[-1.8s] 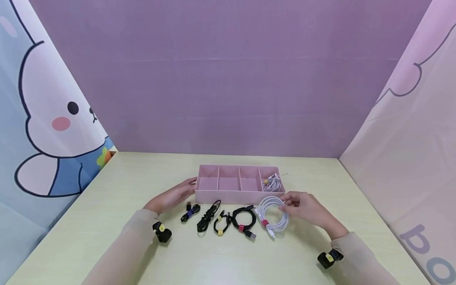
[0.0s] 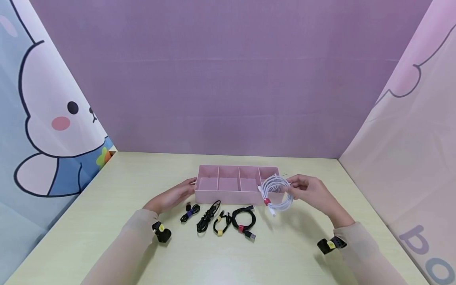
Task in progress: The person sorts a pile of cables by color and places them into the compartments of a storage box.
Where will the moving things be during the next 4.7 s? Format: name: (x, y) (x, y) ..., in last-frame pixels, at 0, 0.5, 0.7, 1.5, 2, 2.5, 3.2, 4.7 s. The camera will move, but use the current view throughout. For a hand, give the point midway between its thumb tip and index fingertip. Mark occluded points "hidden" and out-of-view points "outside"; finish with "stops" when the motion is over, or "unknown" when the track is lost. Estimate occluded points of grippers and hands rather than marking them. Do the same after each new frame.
white coiled cable with red tie: (276, 193) (277, 187) (277, 184) (279, 175) (278, 172) (276, 173) (274, 175) (270, 179)
right hand: (283, 188) (285, 182) (286, 180) (286, 169) (286, 167) (284, 167) (281, 169) (276, 177)

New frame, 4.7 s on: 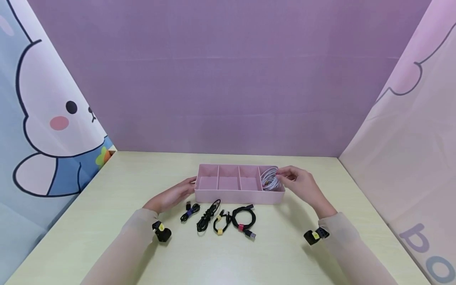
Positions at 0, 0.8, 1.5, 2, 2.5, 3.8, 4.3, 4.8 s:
right hand: (276, 176) (270, 183) (262, 195) (257, 205) (255, 209) (252, 218) stops

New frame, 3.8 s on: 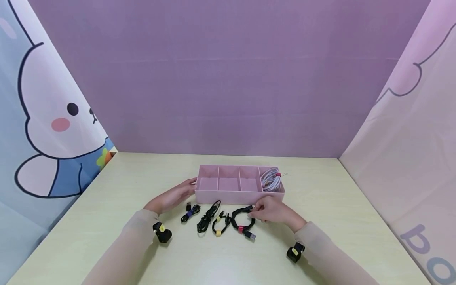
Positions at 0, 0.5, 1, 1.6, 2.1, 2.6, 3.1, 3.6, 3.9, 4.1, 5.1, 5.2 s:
black coiled cable with red tie: (243, 220) (242, 221) (246, 223) (245, 222) (246, 220) (249, 217) (249, 211) (250, 208) (251, 204) (251, 203) (254, 190) (254, 190)
right hand: (252, 219) (252, 220) (253, 219) (251, 217) (252, 213) (254, 210) (255, 204) (257, 201) (258, 198) (258, 197) (262, 185) (262, 184)

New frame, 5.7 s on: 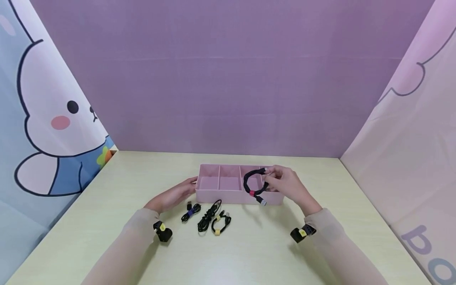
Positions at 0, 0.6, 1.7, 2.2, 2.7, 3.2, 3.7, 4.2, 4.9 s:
black coiled cable with red tie: (256, 183) (257, 179) (257, 170) (257, 170) (256, 173) (253, 178) stops
right hand: (263, 178) (263, 173) (263, 165) (262, 164) (260, 166) (264, 164) (261, 168) (256, 172) (251, 178)

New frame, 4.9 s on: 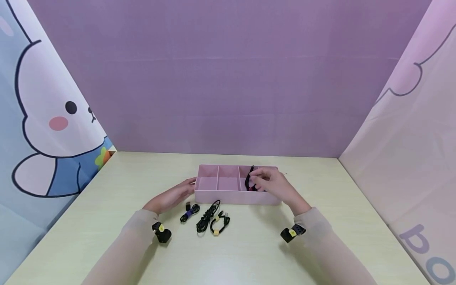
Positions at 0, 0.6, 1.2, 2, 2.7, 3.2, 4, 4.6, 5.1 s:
right hand: (250, 178) (242, 188) (235, 201) (228, 211) (224, 217) (223, 220) (224, 220) (222, 217) (222, 216)

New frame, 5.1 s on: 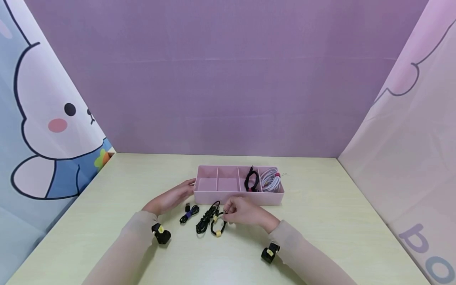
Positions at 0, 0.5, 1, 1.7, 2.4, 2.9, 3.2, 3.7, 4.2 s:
black cable with yellow ties: (219, 224) (220, 224) (224, 224) (225, 220) (226, 216) (228, 211) (230, 208) (232, 203) (236, 196)
right hand: (222, 217) (222, 216) (221, 216) (224, 212) (225, 207) (228, 202) (229, 200) (232, 194) (235, 188)

